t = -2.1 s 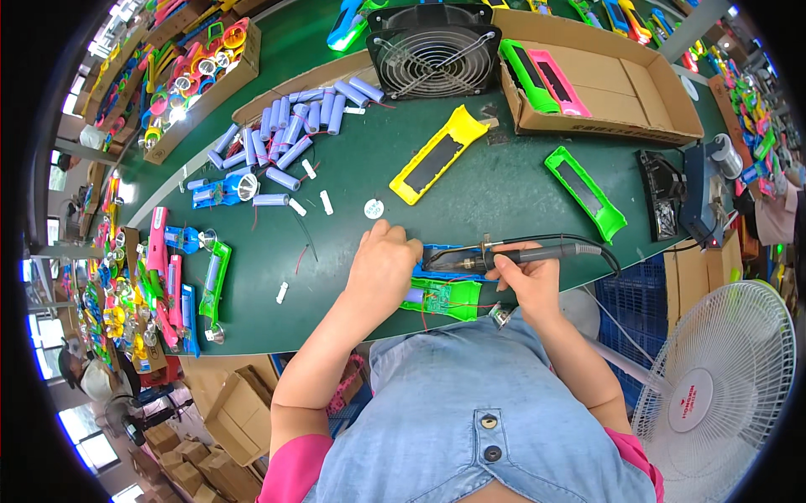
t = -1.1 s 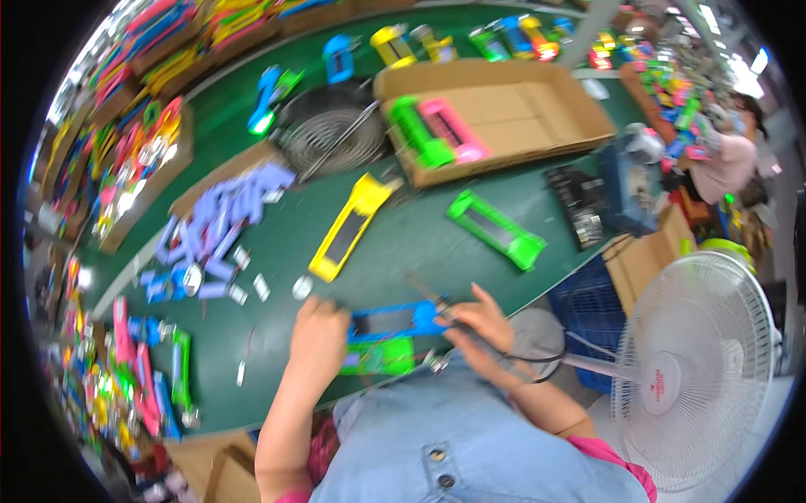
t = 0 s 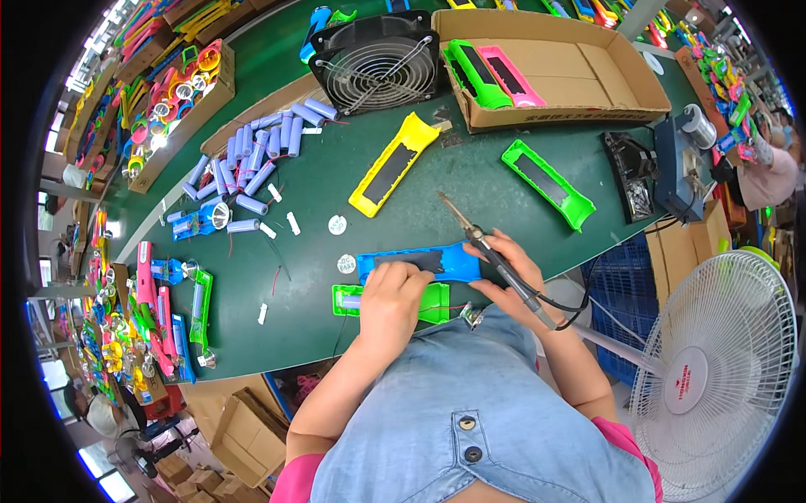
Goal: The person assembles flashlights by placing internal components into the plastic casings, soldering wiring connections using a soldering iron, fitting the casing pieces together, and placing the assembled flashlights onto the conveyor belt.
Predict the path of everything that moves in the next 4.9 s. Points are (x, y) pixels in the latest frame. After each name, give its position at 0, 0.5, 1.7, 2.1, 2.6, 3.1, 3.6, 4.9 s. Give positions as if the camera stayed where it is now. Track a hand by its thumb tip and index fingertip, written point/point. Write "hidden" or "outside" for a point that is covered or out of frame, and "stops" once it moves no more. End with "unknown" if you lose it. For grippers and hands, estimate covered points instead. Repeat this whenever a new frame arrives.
soldering iron: (501, 267) (530, 256) (453, 288) (473, 259) (521, 314) (519, 295) (524, 295) (527, 308)
blue casing cover with solar panel: (418, 264) (405, 267) (405, 265) (411, 241) stops
green casing with battery and circuit board: (390, 302) (390, 302) (390, 302) (409, 279) stops
left hand: (420, 284)/(428, 278) (414, 272)/(417, 269) (414, 270)/(413, 268) (414, 314)/(423, 301) (422, 295)/(418, 290) (415, 294)/(412, 291) (415, 293)/(411, 291) (410, 302)/(414, 288)
right hand: (473, 281)/(484, 239) (507, 267)/(511, 250) (440, 324)/(449, 268) (459, 291)/(461, 233) (495, 317)/(508, 293) (500, 297)/(504, 281) (505, 295)/(507, 281) (504, 306)/(510, 290)

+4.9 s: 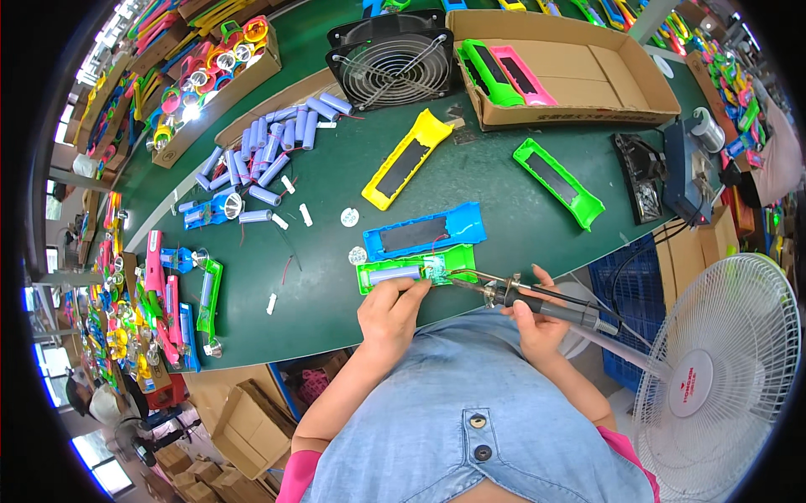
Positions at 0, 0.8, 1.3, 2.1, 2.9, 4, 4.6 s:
soldering iron: (535, 306) (527, 299) (559, 287) (462, 184) (452, 211) (546, 249) (518, 257)
blue casing cover with solar panel: (423, 234) (423, 234) (423, 234) (429, 277) (337, 20) (351, 13) (351, 13)
green casing with battery and circuit board: (416, 270) (415, 271) (417, 270) (434, 252) hidden (322, 47) hidden
yellow casing cover with solar panel: (405, 160) (405, 160) (405, 160) (409, 155) (420, 197) (492, 214) (466, 219)
green casing with battery and circuit board: (210, 297) (210, 297) (210, 297) (210, 297) (210, 297) (256, 275) (402, 289)
left hand: (418, 297)/(424, 282) (420, 301)/(433, 287) (421, 296)/(432, 281) (397, 295)/(383, 287) (344, 57)/(321, 51) (257, 277)/(236, 232) (408, 298)/(411, 291)
right hand: (512, 304)/(519, 287) (507, 301)/(512, 285) (544, 286)/(551, 267) (470, 179)/(441, 159) (463, 220)/(431, 197) (537, 252)/(538, 232) (510, 262)/(509, 233)

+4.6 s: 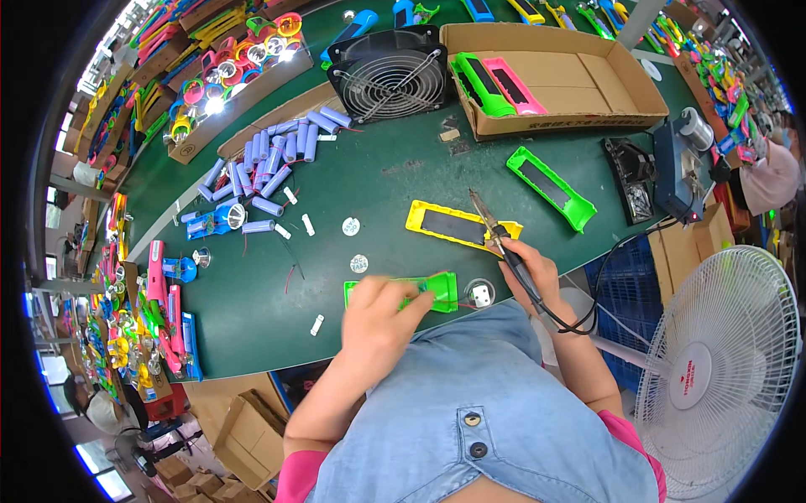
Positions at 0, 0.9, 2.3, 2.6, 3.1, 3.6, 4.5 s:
soldering iron: (514, 262) (503, 295) (507, 278) (513, 281) (511, 273) (494, 273) (524, 263)
yellow casing cover with solar panel: (462, 228) (432, 271) (431, 272) (442, 274) (430, 271) (418, 266) (415, 270)
left hand: (409, 304)/(411, 297) (380, 275)/(383, 271) (386, 273)/(387, 272) (392, 276)/(391, 274) (415, 320)/(424, 295) (428, 281)/(433, 279) (421, 277)/(423, 276)
right hand: (506, 267)/(504, 239) (475, 301)/(476, 278) (481, 282)/(485, 263) (490, 298)/(501, 263) (484, 294)/(495, 251) (473, 289)/(477, 252) (500, 269)/(500, 258)

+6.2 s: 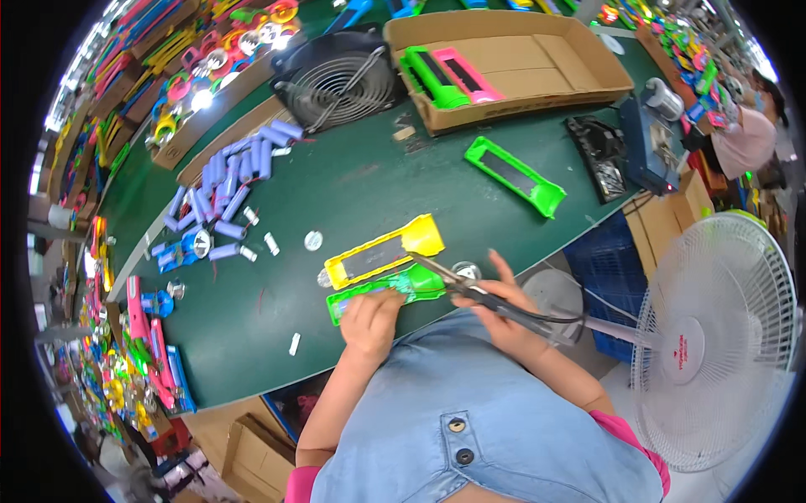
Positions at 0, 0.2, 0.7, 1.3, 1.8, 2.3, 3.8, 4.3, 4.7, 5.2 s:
soldering iron: (491, 302) (505, 310) (503, 305) (495, 301) (497, 297) (507, 299) (506, 309) (506, 310) (501, 308) (508, 297)
left hand: (393, 303)/(396, 296) (400, 301)/(398, 300) (398, 306)/(395, 303) (391, 307)/(388, 304) (391, 305)/(388, 302) (392, 303)/(388, 302) (399, 323)/(402, 306) stops
right hand: (466, 316)/(472, 282) (480, 318)/(483, 294) (488, 306)/(490, 289) (476, 304)/(478, 291) (485, 300)/(487, 284) (490, 301)/(493, 284) (486, 309)/(488, 294) (484, 311)/(486, 296) (483, 308)/(485, 295) (500, 301)/(500, 283)

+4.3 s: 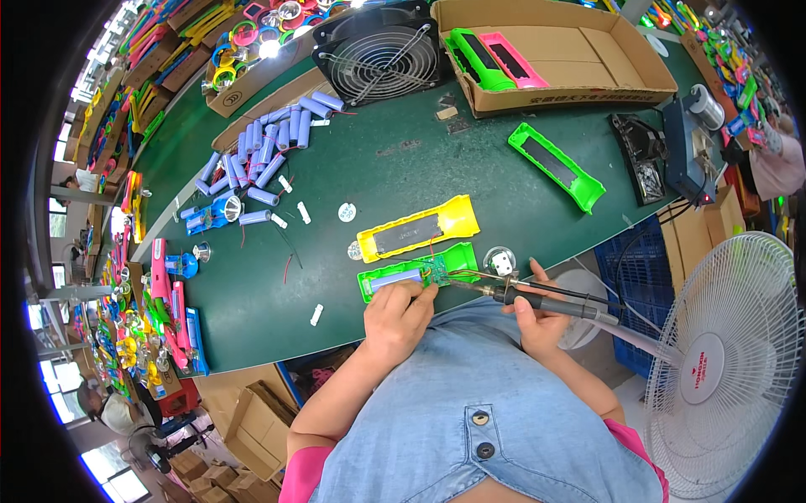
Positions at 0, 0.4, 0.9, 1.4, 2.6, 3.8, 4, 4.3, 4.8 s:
soldering iron: (535, 302) (531, 299) (539, 289) (609, 236) (583, 72) (542, 234) (550, 233) (532, 249) (541, 241)
yellow casing cover with solar panel: (418, 229) (418, 229) (418, 229) (421, 229) (189, 125) (207, 112) stops
green casing with battery and circuit board: (418, 273) (418, 273) (418, 273) (416, 272) (203, 117) (217, 115) stops
pink casing cover with solar panel: (511, 60) (511, 60) (511, 60) (511, 60) (527, 74) (478, 225) (482, 222) (464, 229) (473, 224)
pink casing with battery and circuit board: (160, 269) (160, 269) (160, 269) (160, 269) (160, 269) (138, 267) (296, 269) (407, 267) (408, 286)
left hand: (424, 302)/(433, 287) (424, 302)/(432, 288) (426, 301)/(433, 287) (366, 242)/(374, 219) (216, 138)/(196, 140) (139, 286)/(123, 280) (267, 332)/(252, 317) (371, 316)/(367, 307) (442, 268)/(435, 248)
right hand: (513, 301)/(517, 285) (512, 297)/(516, 284) (530, 291)/(533, 274) (594, 223)/(606, 206) (561, 82)/(557, 47) (532, 226)/(527, 209) (537, 219)/(534, 205) (525, 247)/(524, 233) (532, 236)/(532, 215)

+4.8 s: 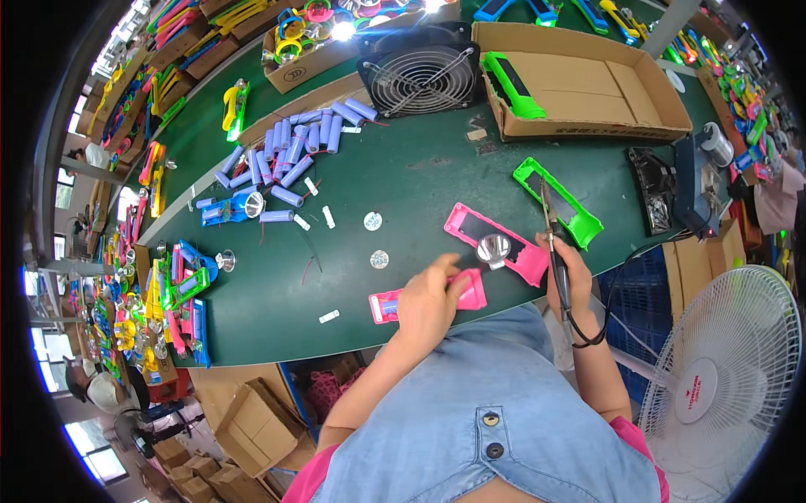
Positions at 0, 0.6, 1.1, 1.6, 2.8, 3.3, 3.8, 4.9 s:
soldering iron: (558, 264) (603, 269) (612, 245) (558, 274) (511, 283) (508, 279) (544, 297) (534, 282)
pink casing cover with solar panel: (496, 243) (526, 275) (548, 190) stops
pink casing with battery and circuit board: (428, 297) (431, 305) (440, 305) (431, 305) (430, 318) (430, 318) (430, 318) (418, 315)
green casing cover with solar panel: (557, 201) (557, 201) (559, 201) (494, 262) (454, 284) (453, 285) (462, 285) (458, 280)
left hand: (463, 282)/(459, 263) (437, 278)/(440, 260) (416, 278)/(420, 270) (397, 284)/(398, 279) (414, 283)/(414, 283) (411, 280)/(414, 279) (411, 280)/(413, 281) (446, 316)/(458, 303)
right hand: (549, 258)/(552, 240) (581, 259)/(593, 238) (596, 233)/(613, 210) (551, 271)/(554, 258) (502, 283)/(501, 274) (491, 280)/(490, 272) (518, 297)/(526, 278) (504, 299)/(521, 258)

